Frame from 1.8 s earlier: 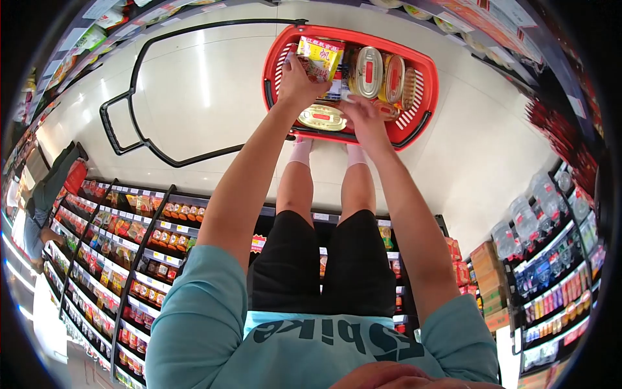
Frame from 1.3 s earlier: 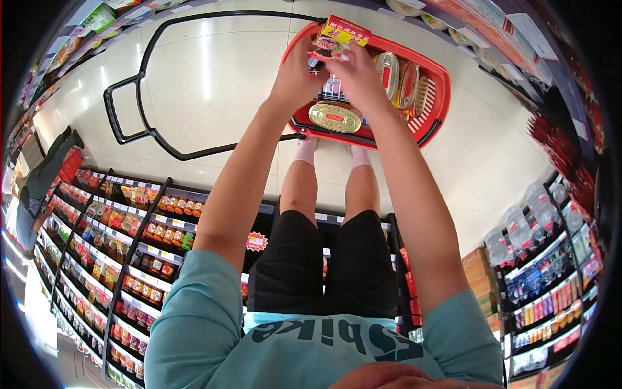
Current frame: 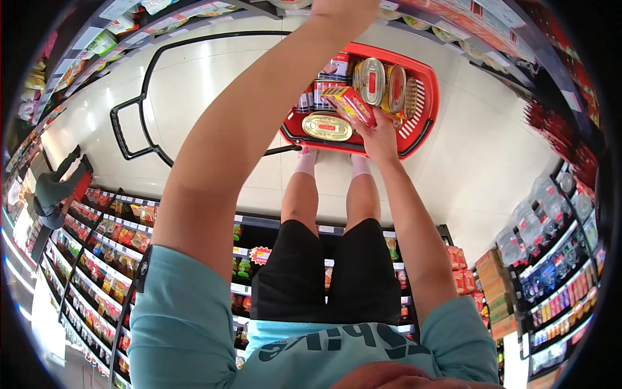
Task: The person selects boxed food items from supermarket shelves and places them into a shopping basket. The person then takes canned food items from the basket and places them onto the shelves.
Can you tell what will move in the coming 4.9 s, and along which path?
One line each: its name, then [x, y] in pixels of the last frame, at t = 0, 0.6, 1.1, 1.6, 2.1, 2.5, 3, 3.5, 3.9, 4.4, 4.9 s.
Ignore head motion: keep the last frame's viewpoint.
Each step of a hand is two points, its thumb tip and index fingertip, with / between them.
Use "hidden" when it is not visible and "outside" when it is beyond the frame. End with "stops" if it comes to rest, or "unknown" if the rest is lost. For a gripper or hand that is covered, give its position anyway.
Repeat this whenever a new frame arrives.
yellow and red food box: [351, 105] [367, 95] [385, 53] [406, 22] hidden hidden hidden hidden hidden hidden hidden
stack of red oval fish cans: [327, 126] [327, 126] [327, 126] [327, 126] [327, 126] [327, 126] [327, 126] [332, 127] [362, 166] outside hidden
left hand: outside outside outside [372, 8]/outside [369, 4]/outside [345, 17]/outside [307, 111]/[307, 118] [311, 113]/[312, 116] [346, 147]/[340, 132] unknown
right hand: [352, 119]/[362, 110] [370, 111]/[377, 102] [389, 70]/[401, 52] [398, 10]/outside outside [410, 6]/[402, 0] [347, 127]/[363, 120] [339, 132]/[353, 120] [386, 156]/[373, 152] unknown

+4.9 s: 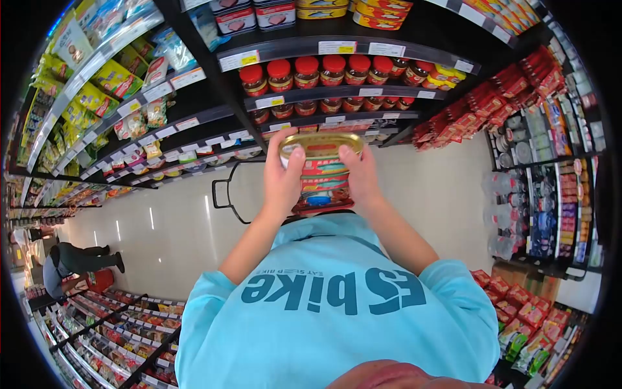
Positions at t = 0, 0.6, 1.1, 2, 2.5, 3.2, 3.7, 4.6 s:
stack of red oval fish cans: [322, 163] [357, 128] [440, 96] [454, 32] [466, 42] [466, 41] [460, 34] [460, 34]
left hand: [299, 148]/[295, 132] [357, 137]/[331, 101] [432, 108]/[413, 86] [453, 37]/[439, 23] [461, 49]/[452, 30] [463, 44]/[451, 30] [447, 59]/[440, 42] [303, 218]/[301, 217]
right hand: [341, 147]/[336, 140] [385, 107]/[370, 109] [445, 95]/[430, 94] [460, 108]/[444, 111] [460, 108]/[445, 111] [458, 114]/[447, 116] [454, 130]/[447, 130] [363, 195]/[363, 200]

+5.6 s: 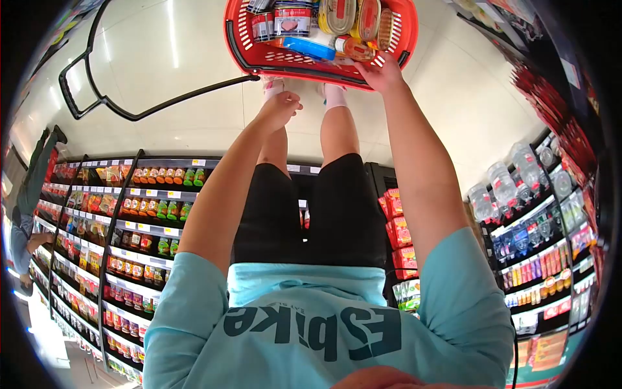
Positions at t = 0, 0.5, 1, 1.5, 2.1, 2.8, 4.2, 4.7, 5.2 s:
single red oval fish can: [356, 50] [351, 48] [352, 47] [355, 50] [327, 276] hidden hidden hidden hidden
left hand: [298, 104]/[298, 103] [308, 92]/[311, 94] [300, 92]/[306, 94] [302, 98]/[306, 96] [316, 326]/[262, 308] unknown
right hand: [378, 52]/[368, 52] [355, 43]/[348, 44] [358, 45]/[351, 44] [368, 50]/[353, 51] [324, 323]/[348, 235] [502, 369]/[493, 351] [564, 299]/[568, 284] stops

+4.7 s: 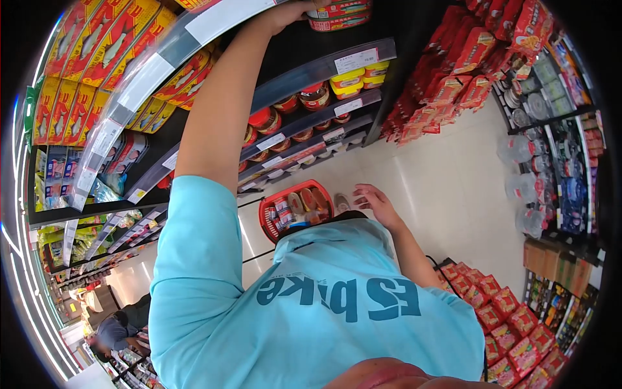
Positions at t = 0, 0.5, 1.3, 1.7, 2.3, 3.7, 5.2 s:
stack of red oval fish cans: [340, 17] [351, 36] hidden hidden hidden hidden [340, 30]
single red oval fish can: [339, 4] [349, 13] hidden hidden hidden hidden [340, 8]
stack of yellow oval fish cans: [294, 204] [294, 204] [294, 204] [294, 204] [294, 204] [281, 222] [184, 291]
left hand: [328, 2]/outside [346, 23]/outside [286, 180]/[293, 167] [264, 252]/[266, 247] [281, 234]/[286, 234] [266, 243]/[273, 241] [176, 300]/[168, 268]
right hand: [365, 190]/[356, 188] [357, 188]/[348, 188] [340, 205]/[333, 206] [323, 225]/[321, 229] [301, 220]/[306, 226] [284, 220]/[285, 219] [189, 282]/[196, 266]

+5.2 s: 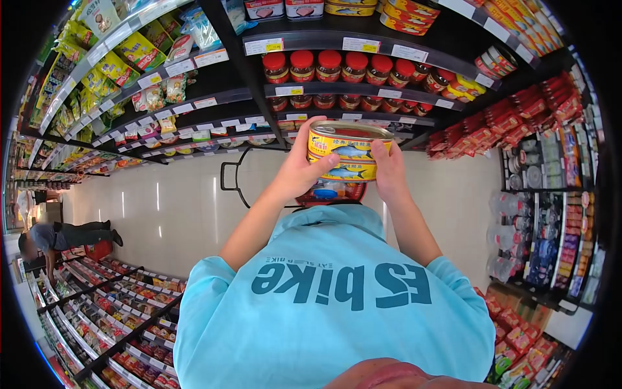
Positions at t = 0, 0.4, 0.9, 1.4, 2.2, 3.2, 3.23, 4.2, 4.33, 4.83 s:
stack of yellow oval fish cans: [348, 152] [375, 139] [377, 146] [378, 122] [352, 17] stops
left hand: [339, 156]/[327, 119] [372, 144]/[357, 110] [379, 147]/[359, 123] [377, 125]/[361, 95] [348, 23]/[336, 4] [344, 63]/[335, 36] [343, 74]/[336, 46] [279, 220]/[281, 218] [280, 216]/[282, 217] [272, 220]/[273, 222]
right hand: [375, 140]/[367, 134] [402, 136]/[394, 124] [398, 151]/[391, 133] [399, 133]/[394, 109] [370, 29]/[375, 10] [376, 77]/[386, 51] [372, 93]/[382, 65] [393, 227]/[388, 222] [397, 228]/[394, 224] [394, 226]/[393, 229]

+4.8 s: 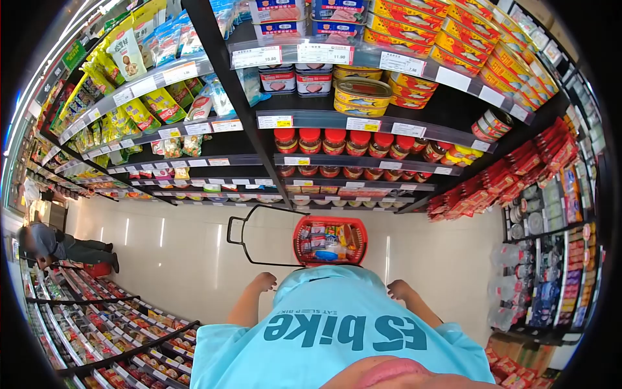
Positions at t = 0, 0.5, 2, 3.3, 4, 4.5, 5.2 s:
left hand: [273, 279]/[273, 280] [271, 273]/[272, 273] [346, 272]/[356, 272] unknown
right hand: [388, 291]/[388, 293] [378, 283]/[381, 284] [341, 236]/[345, 242] [348, 234]/[342, 235] [339, 224]/[337, 231] [343, 223]/[340, 226] [343, 223]/[340, 223]

